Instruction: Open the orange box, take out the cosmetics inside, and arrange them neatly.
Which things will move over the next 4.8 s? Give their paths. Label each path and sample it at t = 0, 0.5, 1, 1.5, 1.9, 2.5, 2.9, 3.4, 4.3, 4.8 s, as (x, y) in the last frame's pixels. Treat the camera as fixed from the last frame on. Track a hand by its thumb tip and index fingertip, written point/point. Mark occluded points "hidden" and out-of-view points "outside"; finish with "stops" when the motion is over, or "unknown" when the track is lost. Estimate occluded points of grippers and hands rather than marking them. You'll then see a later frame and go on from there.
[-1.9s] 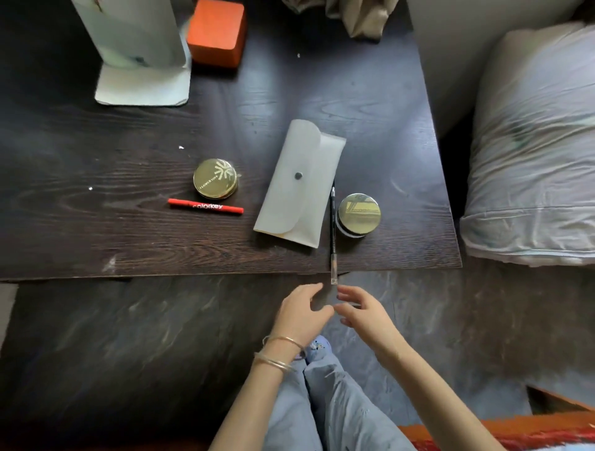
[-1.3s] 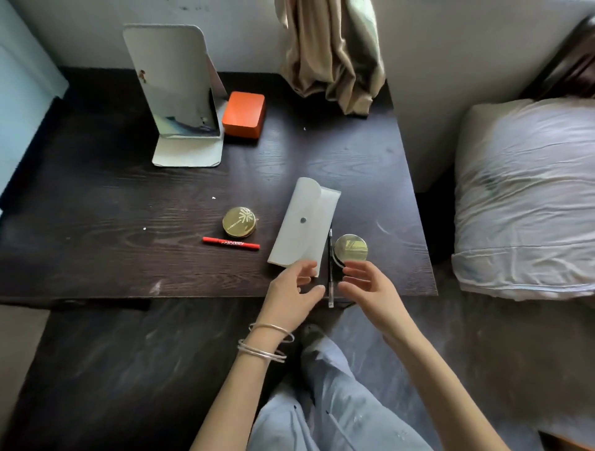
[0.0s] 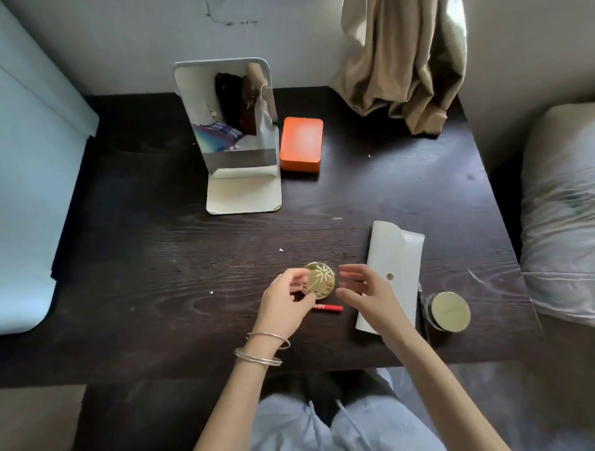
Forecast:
orange tin box base: (300, 164) (300, 164) (303, 150) (318, 164) (288, 227) (223, 272) (218, 266) stops
orange tin lid: (302, 139) (302, 139) (302, 133) (317, 152) (288, 214) (224, 265) (221, 258) (224, 252) (284, 255) (270, 255)
left hand: (313, 293)/(310, 270) (304, 223)/(299, 201) (311, 142)/(294, 126) (325, 160)/(304, 141) (292, 226)/(272, 198) (215, 281)/(199, 252) (194, 245)/(209, 256) (200, 239)/(211, 256) (207, 262)/(203, 248) (212, 258)/(207, 260)
right hand: (335, 288)/(338, 269) (317, 230)/(321, 212) (313, 146)/(322, 133) (325, 161)/(321, 152) (293, 229)/(306, 213) (226, 284)/(246, 258) (187, 274)/(246, 247) (188, 267)/(248, 245) (292, 254)/(301, 256) (282, 271)/(301, 241)

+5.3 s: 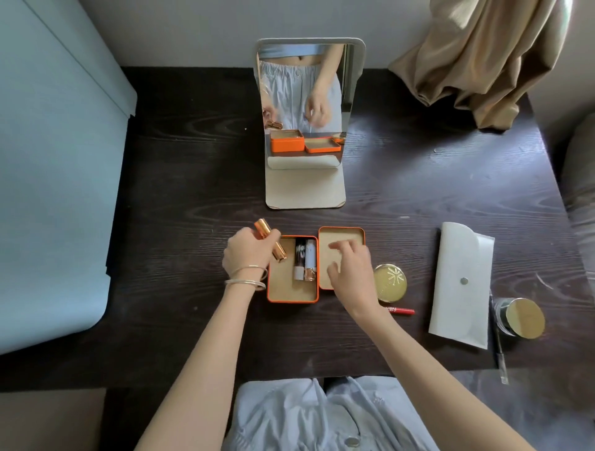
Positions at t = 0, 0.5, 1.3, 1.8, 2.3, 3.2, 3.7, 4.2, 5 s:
orange tin box base: (293, 270) (293, 270) (293, 270) (293, 270) (293, 270) (283, 266) (285, 270) (285, 280) (285, 272)
orange tin lid: (340, 257) (340, 257) (340, 257) (340, 257) (340, 257) (335, 255) (318, 242) (285, 269) (283, 267)
black and white cosmetic tube: (299, 260) (299, 260) (299, 260) (299, 252) (254, 222) (208, 226) stops
rose-gold lipstick body: (311, 274) (307, 262) (302, 243) hidden hidden (308, 217) stops
pale blue lipstick cap: (311, 254) (305, 241) (295, 220) (276, 230) (278, 205) (284, 218) stops
gold lipstick cap: (277, 249) (266, 246) (249, 240) stops
left hand: (275, 229)/(264, 243) (262, 231)/(256, 232) (290, 254)/(279, 254) (305, 252)/(291, 255) (252, 229)/(243, 233) (273, 253)/(273, 245) (276, 254)/(284, 250) (274, 266)/(274, 266) (265, 262)/(258, 256)
right hand: (338, 262)/(332, 243) (293, 260)/(295, 246) (305, 225)/(314, 217) (290, 225)/(286, 221) (286, 211)/(288, 204) (314, 255)/(323, 256) (330, 242)/(328, 241) (311, 259)/(311, 260) (307, 258)/(310, 260)

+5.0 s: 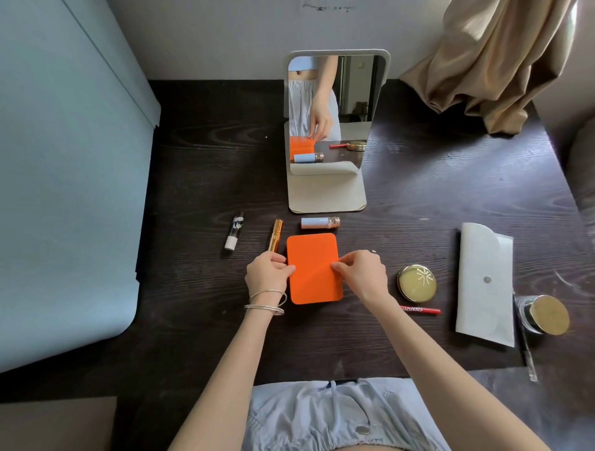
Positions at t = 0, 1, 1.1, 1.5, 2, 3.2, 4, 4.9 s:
orange tin box base: (314, 273) (314, 272) (314, 273) (314, 272) (340, 260) (405, 145) (379, 151) (382, 157)
orange tin lid: (314, 268) (314, 268) (314, 267) (314, 267) (341, 255) (420, 128) (386, 128) (385, 131)
left hand: (294, 264)/(286, 259) (293, 263)/(286, 259) (291, 263)/(284, 256) (292, 265)/(286, 260) (332, 256)/(309, 244) (337, 197)/(334, 191) (333, 207)/(333, 189) (343, 211)/(347, 207)
right hand: (335, 260)/(336, 262) (331, 263)/(335, 265) (332, 263)/(336, 265) (329, 276)/(336, 267) (354, 262)/(359, 240) (419, 139)/(445, 147) (377, 142)/(397, 149) (408, 196)/(405, 197)

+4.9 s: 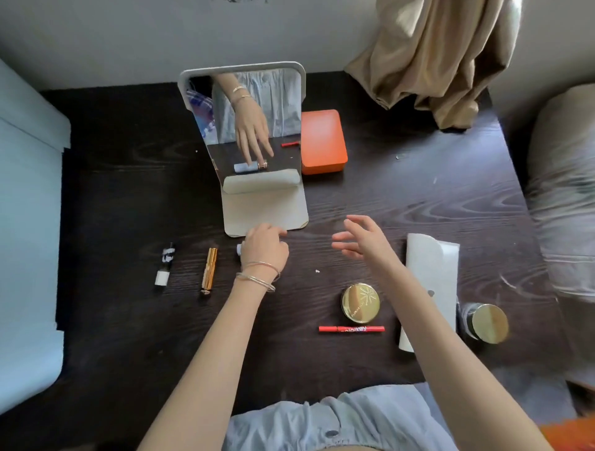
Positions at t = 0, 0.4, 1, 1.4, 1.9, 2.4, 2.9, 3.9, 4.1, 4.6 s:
rose-gold lipstick body: (273, 249) (273, 249) (273, 249) (276, 253) (286, 262) (297, 273) (299, 295) (282, 298) (284, 303) (295, 288)
pale blue lipstick cap: (240, 249) (240, 249) (240, 249) (268, 257) (283, 290) (254, 296) (264, 293) stops
left hand: (278, 238)/(286, 230) (309, 296)/(318, 280) (262, 264)/(262, 238) (272, 260)/(259, 247) (293, 285)/(282, 273) (263, 307)/(259, 293) (273, 303)/(270, 285) (286, 290)/(259, 247) (288, 287)/(258, 243) (294, 271)/(265, 229)
right hand: (344, 221)/(344, 217) (363, 286)/(358, 283) (330, 298)/(326, 291) (302, 281)/(296, 277) (280, 268)/(293, 285) (299, 267)/(299, 280) (298, 296)/(295, 304) (287, 286)/(271, 281) (286, 282)/(266, 285) (298, 266)/(277, 270)

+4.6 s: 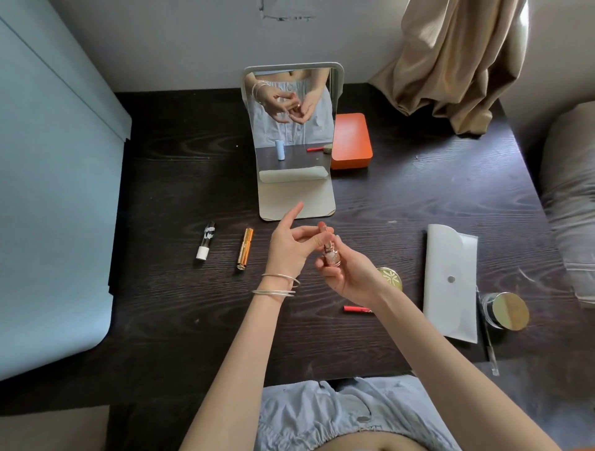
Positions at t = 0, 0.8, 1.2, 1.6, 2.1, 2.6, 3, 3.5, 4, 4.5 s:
rose-gold lipstick body: (330, 250) (348, 204) (347, 177) (339, 171) stops
pale blue lipstick cap: (297, 270) (297, 270) (297, 270) (297, 270) (297, 270) (297, 270) (319, 243) (367, 170) (366, 165) (363, 164)
left hand: (331, 233)/(303, 200) (350, 203)/(330, 175) (341, 197)/(335, 182) (337, 192)/(331, 176) (327, 195)/(324, 183) (288, 281)/(291, 262) (316, 252)/(317, 240) (361, 195)/(364, 179) (361, 188)/(363, 172) (362, 185)/(365, 171)
right hand: (331, 234)/(314, 236) (337, 218)/(342, 210) (343, 182)/(345, 177) (336, 178)/(339, 172) (339, 185)/(349, 175) (305, 288)/(296, 270) (317, 253)/(318, 248) (363, 181)/(365, 176) (361, 175)/(364, 168) (359, 173)/(364, 167)

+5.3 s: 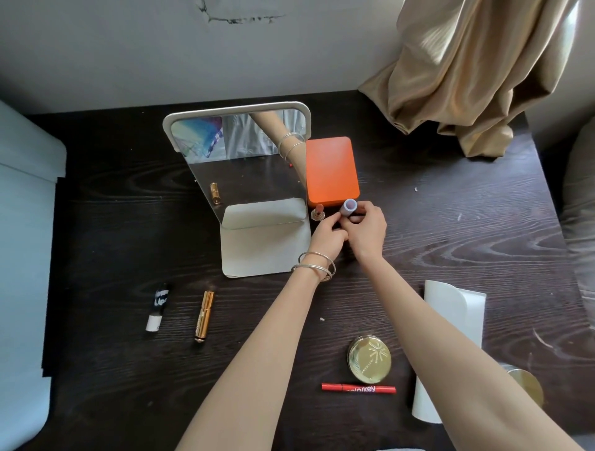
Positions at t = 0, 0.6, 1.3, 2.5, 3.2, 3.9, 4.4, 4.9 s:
slim gold lipstick body: (207, 300) (220, 311) (236, 325) (280, 364) (269, 351) (293, 325) (318, 280) (329, 233)
gold lipstick cap: (202, 325) (209, 341) (218, 363) (235, 380) (230, 368) (255, 331) (285, 291) (296, 279)
left hand: (342, 237)/(343, 214) (228, 305)/(237, 288) (228, 345)/(236, 343) (245, 348)/(245, 345) (276, 365)/(254, 320) (297, 333)/(269, 285) (313, 293)/(283, 259) (302, 283)/(291, 260)
right hand: (342, 215)/(351, 205) (287, 297)/(296, 286) (235, 336)/(235, 334) (276, 348)/(270, 345) (270, 339)/(248, 363) (297, 335)/(274, 337) (313, 304)/(316, 292) (320, 242)/(321, 228)

